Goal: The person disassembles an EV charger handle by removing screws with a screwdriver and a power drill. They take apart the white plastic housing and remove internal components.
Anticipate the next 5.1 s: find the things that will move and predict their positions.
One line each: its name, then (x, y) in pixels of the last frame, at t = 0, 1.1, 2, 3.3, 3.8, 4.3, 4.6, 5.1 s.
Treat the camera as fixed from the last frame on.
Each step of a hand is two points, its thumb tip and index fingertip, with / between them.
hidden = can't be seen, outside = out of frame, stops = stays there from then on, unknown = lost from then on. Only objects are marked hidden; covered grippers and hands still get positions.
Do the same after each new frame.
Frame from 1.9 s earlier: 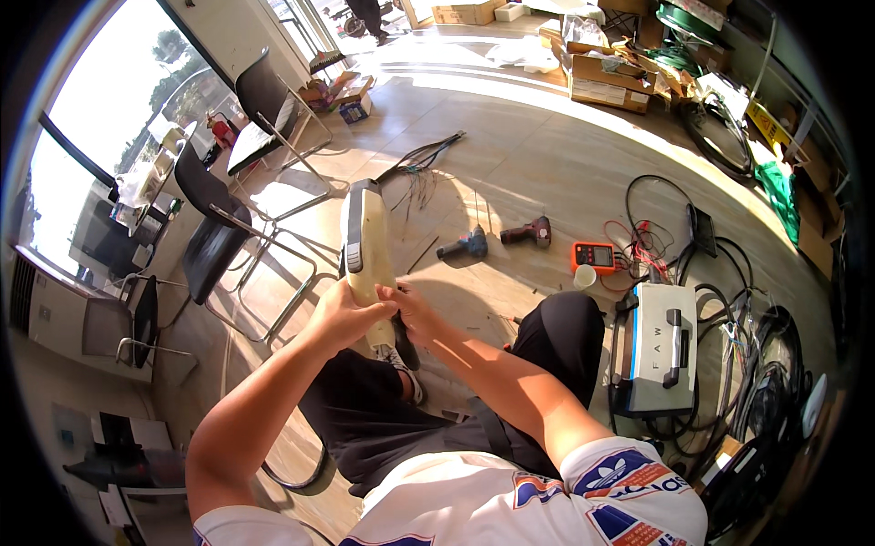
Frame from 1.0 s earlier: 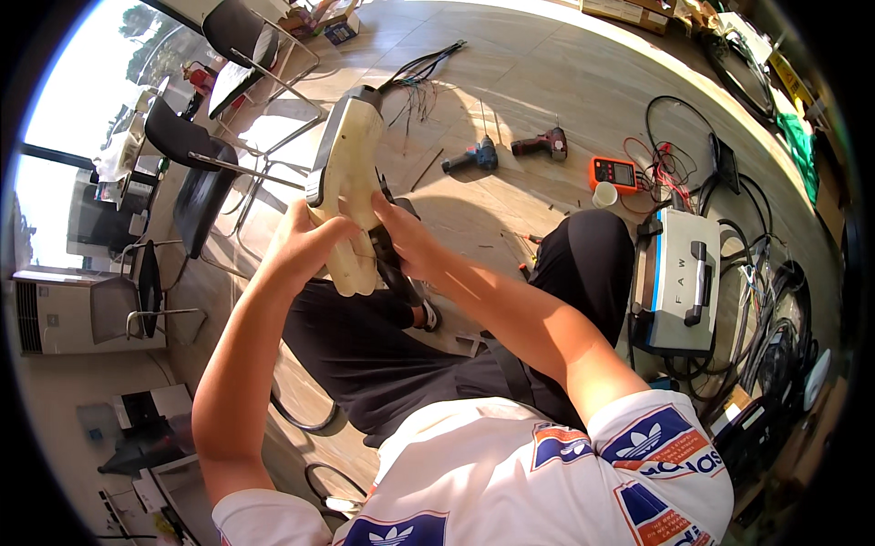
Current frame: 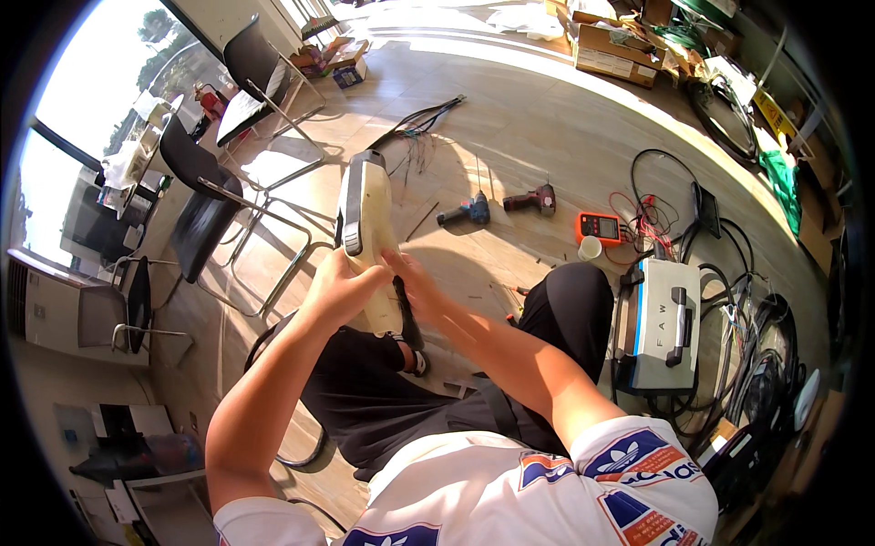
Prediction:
white EV charger handle: (368, 225) (380, 218) (376, 224) (352, 255) (345, 252) (372, 236) (378, 234) (350, 230)
thick black charging cable: (260, 348) (266, 321) (282, 306) (394, 163) (381, 155) (287, 305) (290, 301) (356, 293)
left hand: (383, 274)/(384, 263) (396, 273)/(386, 260) (375, 247)/(385, 247) (317, 213)/(356, 212) (310, 210)/(345, 207) (335, 197)/(372, 206) (334, 204)/(378, 209) (301, 205)/(347, 201)
right hand: (386, 248)/(364, 261) (398, 241)/(373, 253) (404, 241)/(380, 259) (389, 240)/(353, 270) (381, 239)/(344, 266) (400, 227)/(367, 243) (411, 227)/(386, 241) (393, 308)/(398, 253)

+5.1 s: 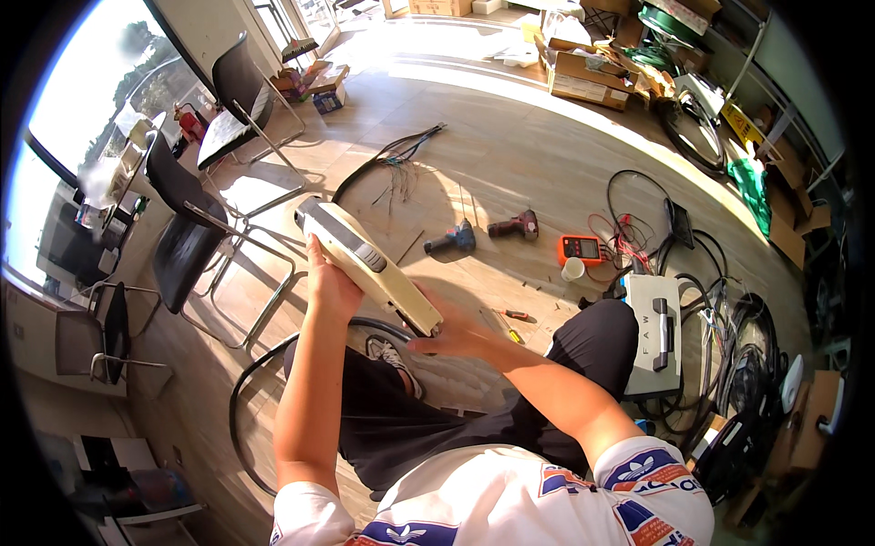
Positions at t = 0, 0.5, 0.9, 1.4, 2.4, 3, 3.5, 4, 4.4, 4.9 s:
white EV charger handle: (361, 259) (378, 241) (425, 178) (475, 178) (495, 194) (492, 197) (462, 199) (453, 214) (463, 212) (467, 212)
black plastic cable collar: hidden hidden hidden hidden hidden hidden (472, 287) (444, 270) (457, 254) (458, 255)
thick black charging cable: (369, 324) (398, 327) (415, 317) (457, 289) (507, 268) (508, 275) (401, 281) (450, 303) (461, 299) (461, 300)
left hand: (309, 234)/(354, 229) (318, 213)/(359, 206) (363, 141)/(400, 141) (422, 152)/(447, 146) (571, 322)/(569, 316) (554, 325)/(553, 320) (476, 299)/(471, 280) (445, 280)/(439, 263) (466, 260)/(461, 249) (463, 256)/(457, 254)
right hand: (409, 337)/(409, 282) (410, 292)/(412, 268) (441, 267)/(443, 238) (497, 222)/(487, 213) (498, 213)/(496, 222) (492, 218)/(495, 235) (489, 219)/(490, 230) (485, 238)/(486, 253) (487, 233)/(487, 241) (489, 234)/(489, 241)

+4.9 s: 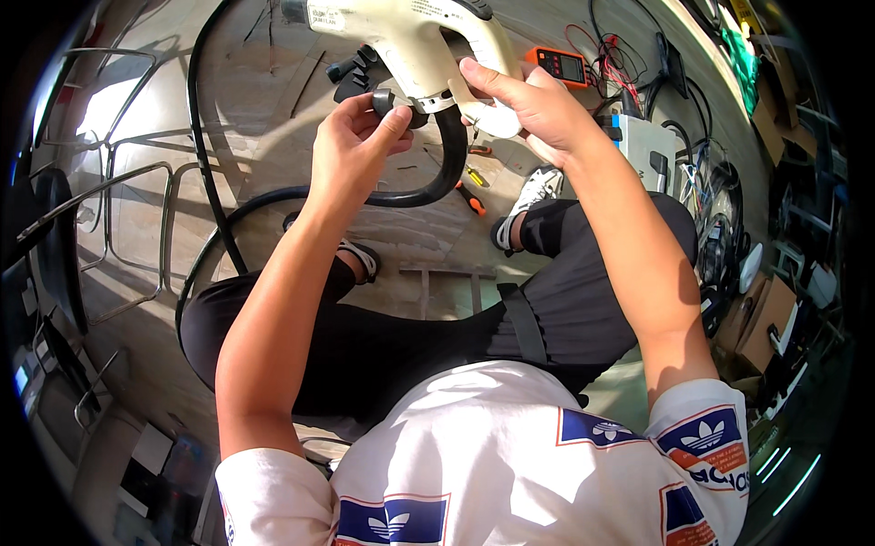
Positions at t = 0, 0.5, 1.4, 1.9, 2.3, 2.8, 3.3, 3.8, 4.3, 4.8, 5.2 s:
white EV charger handle: (407, 27) (404, 32) (402, 38) (404, 42) (403, 46) (401, 49) (401, 56) (362, 48) (378, 61) (392, 44) (449, 25)
black plastic cable collar: (395, 106) (414, 118) (421, 116) (420, 117) (418, 118) (416, 117) (417, 120) (411, 127) (409, 132) (427, 126) (476, 117)
thick black charging cable: (417, 197) (419, 197) (420, 199) (426, 198) (427, 199) (426, 198) (425, 193) (425, 193) (432, 210) (350, 216) (366, 203)
left hand: (407, 111)/(391, 102) (401, 100)/(420, 104) (440, 120)/(434, 134) (444, 119)/(431, 130) (440, 121)/(429, 127) (436, 122)/(424, 128) (436, 125)/(421, 123) (370, 77)/(409, 62) (335, 93)/(380, 58) (471, 119)/(447, 82) (503, 126)/(482, 88)
right hand: (463, 70)/(455, 76) (462, 70)/(454, 78) (460, 76)/(457, 84) (454, 84)/(446, 88) (448, 89)/(443, 95) (441, 92)/(448, 108) (437, 100)/(451, 117) (434, 89)/(432, 96) (423, 103)/(435, 122) (480, 72)/(460, 79) (527, 76)/(506, 80)

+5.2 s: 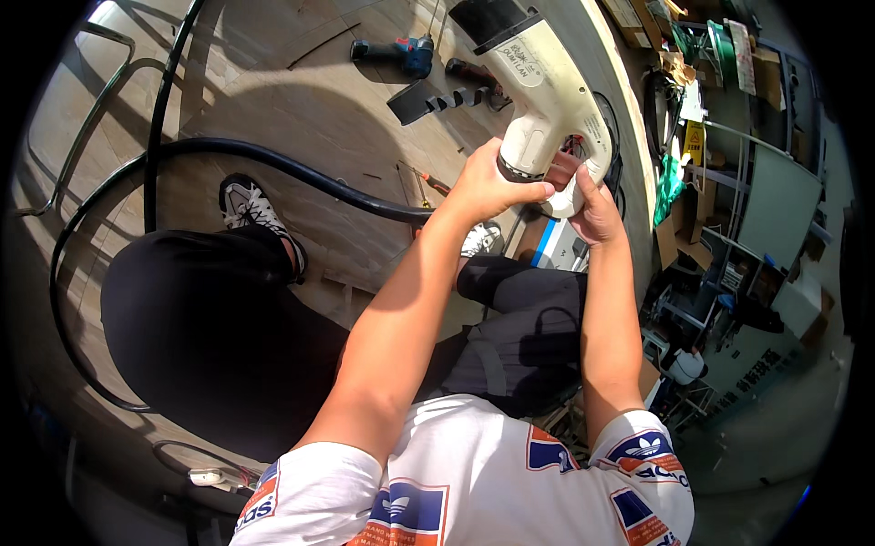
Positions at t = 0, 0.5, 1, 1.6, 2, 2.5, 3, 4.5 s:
white EV charger handle: (544, 89) (547, 79) (503, 86) (422, 70) (325, 133) (323, 189) (467, 184) (291, 44)
black plastic cable collar: (520, 171) (519, 160) (492, 180) (419, 168) (333, 213) (331, 255) (444, 285) (324, 220)
thick black charging cable: (362, 199) (356, 204) (363, 213) (435, 270) (407, 330) (406, 314) (433, 369) (390, 315)
left hand: (547, 191)/(531, 149) (542, 188)/(537, 143) (487, 120)/(520, 135) (339, 85)/(420, 56) (220, 136)/(309, 73) (135, 211)/(297, 90) (426, 317)/(439, 188) (283, 77)/(323, 8)
right hand: (583, 164)/(546, 151) (589, 147)/(552, 149) (558, 154)/(527, 153) (539, 152)/(473, 141) (530, 314)/(424, 216) (388, 381)/(428, 271) (450, 366)/(487, 278) (358, 308)/(382, 181)

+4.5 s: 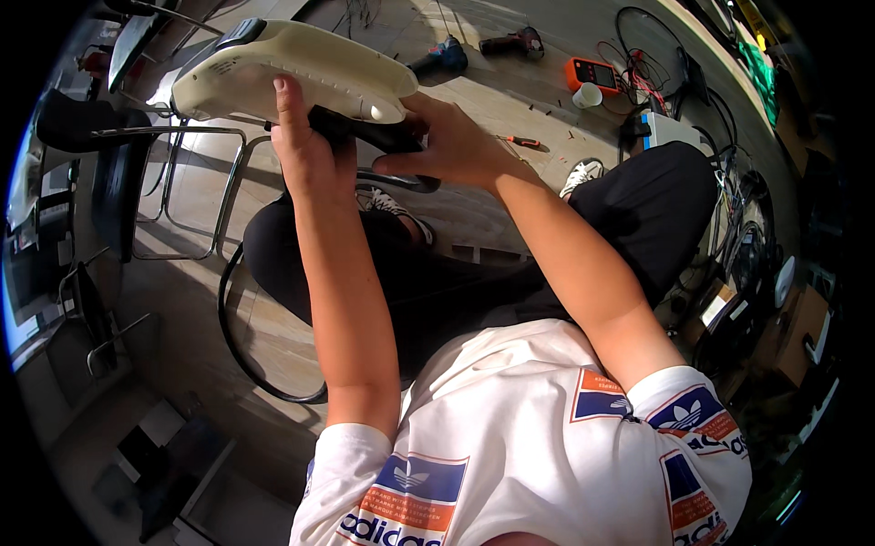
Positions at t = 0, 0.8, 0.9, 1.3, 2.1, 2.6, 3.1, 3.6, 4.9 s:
white EV charger handle: (287, 75) (177, 57) (170, 60) (176, 59) (229, 53) (298, 33) (321, 41) (315, 51) (266, 57)
black plastic cable collar: (332, 123) (204, 81) (198, 84) (207, 86) (248, 94) (338, 93) (352, 108) (339, 111) (335, 88)
thick black charging cable: (414, 182) (269, 103) (261, 107) (265, 107) (353, 146) (362, 159) (365, 169) (409, 166) (417, 81)
left hand: (277, 80)/(298, 61) (148, 82)/(193, 37) (139, 88)/(181, 41) (157, 79)/(203, 44) (183, 67)/(253, 29) (296, 22)/(343, 17) (316, 36)/(339, 26) (301, 43)/(340, 39) (241, 68)/(302, 54)
right hand: (376, 169)/(376, 109) (240, 124)/(273, 114) (231, 127)/(264, 118) (240, 126)/(277, 120) (303, 3)/(302, 5) outside/(304, 22) (362, 3)/(326, 27) outside/(351, 29) (542, 108)/(548, 110)

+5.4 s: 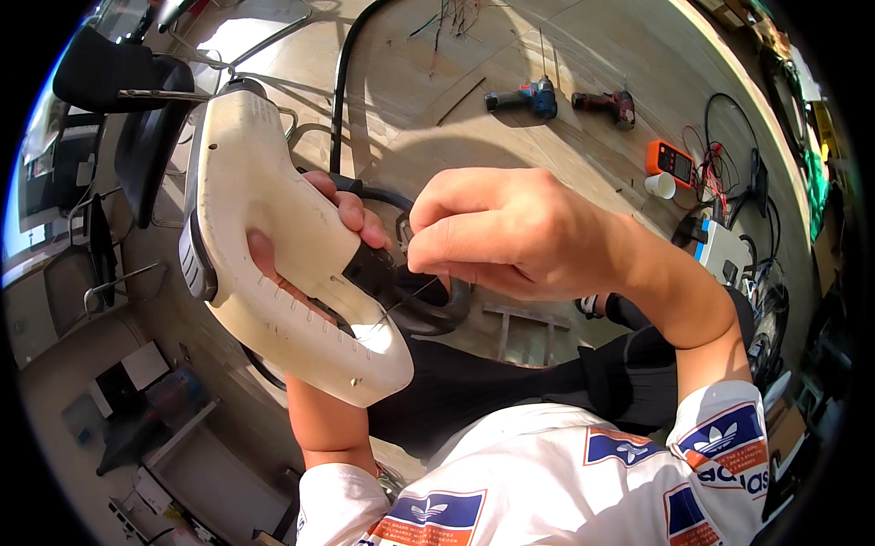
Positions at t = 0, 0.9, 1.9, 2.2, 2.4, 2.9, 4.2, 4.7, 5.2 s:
white EV charger handle: (267, 232) (285, 222) (307, 167) (300, 175) (308, 177) (310, 187) (273, 212) (252, 165) (261, 194)
black plastic cable collar: (372, 269) (386, 292) (372, 269) (361, 273) (364, 269) (360, 281) (357, 246) (347, 278) (357, 250)
thick black charging cable: (448, 314) (219, 293) (426, 347) (426, 353) (433, 345) (417, 357) (504, 279) (494, 247) (498, 233)
left hand: (236, 235)/(324, 175) (268, 240)/(335, 180) (309, 190)/(361, 167) (284, 196)/(350, 161) (286, 192)/(354, 155) (291, 193)/(349, 168) (243, 211)/(326, 163) (255, 246)/(289, 190) (242, 221)/(310, 166)
right hand: (443, 269)/(429, 262) (347, 279)/(382, 252) (380, 240)/(397, 217) (386, 246)/(397, 219) (378, 246)/(399, 226) (375, 230)/(402, 221) (530, 117)/(528, 106) (613, 193)/(617, 195) (615, 200)/(618, 200)

